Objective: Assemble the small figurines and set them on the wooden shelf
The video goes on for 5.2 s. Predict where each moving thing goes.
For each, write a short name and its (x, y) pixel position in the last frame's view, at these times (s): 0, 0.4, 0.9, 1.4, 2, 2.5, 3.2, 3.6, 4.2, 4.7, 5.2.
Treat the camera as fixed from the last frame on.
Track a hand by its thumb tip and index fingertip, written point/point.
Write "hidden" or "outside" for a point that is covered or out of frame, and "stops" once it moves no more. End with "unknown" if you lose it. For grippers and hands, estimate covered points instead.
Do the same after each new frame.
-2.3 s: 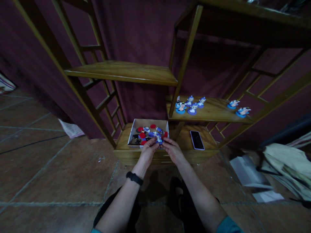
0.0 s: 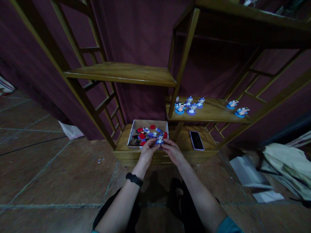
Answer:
purple and white figurine on a round base: (160, 140) (161, 142) (165, 146) (204, 123) (205, 109) stops
round purple base: (151, 135) (151, 135) (151, 135) (151, 135) (151, 135) (151, 135) (151, 135) (151, 135) (145, 133) (144, 131) (138, 141)
left hand: (160, 145)/(158, 140) (161, 147)/(159, 140) (164, 151)/(163, 144) (164, 147)/(163, 142) (164, 146)/(163, 142) (163, 146)/(162, 142) (156, 144)/(155, 141) (142, 141)/(141, 139) (138, 140)/(136, 137) (139, 140)/(137, 137) (147, 143)/(146, 141)
right hand: (163, 146)/(163, 141) (165, 144)/(164, 141) (164, 147)/(165, 143) (204, 125)/(205, 120) (204, 111)/(205, 107) (204, 110)/(205, 107) (218, 121)/(217, 117) (163, 141)/(159, 139) (151, 136)/(149, 134) (151, 134)/(150, 133) (149, 142)/(150, 141)

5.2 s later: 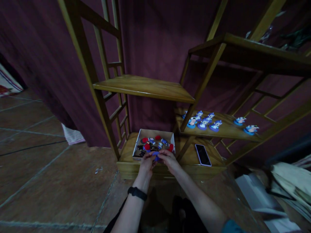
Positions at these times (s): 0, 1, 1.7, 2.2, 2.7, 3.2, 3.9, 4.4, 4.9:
round purple base: (156, 155) (149, 150) (158, 155) (162, 156) (163, 156) (165, 156) stops
small purple and white character figure: hidden (160, 145) (167, 158) (168, 155) stops
left hand: (156, 155)/(154, 153) (150, 153)/(148, 149) (157, 155)/(155, 151) (160, 156)/(159, 153) (162, 158)/(161, 153) (165, 159)/(162, 152) (165, 159)/(160, 153) (163, 157)/(160, 155) (163, 157)/(161, 155)
right hand: (159, 154)/(159, 153) (159, 148)/(158, 144) (168, 155)/(167, 155) (170, 152)/(170, 151) (167, 153)/(168, 150) (166, 153)/(167, 149) stops

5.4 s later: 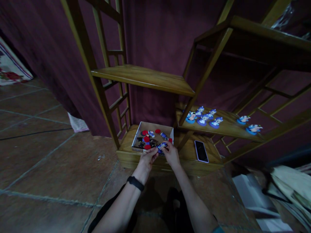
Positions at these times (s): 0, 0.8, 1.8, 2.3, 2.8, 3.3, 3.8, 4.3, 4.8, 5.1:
small purple and white character figure: (163, 146) (163, 145) (160, 144) (161, 145) (159, 145) (161, 145) (160, 145) (157, 143) (155, 144) (155, 144)

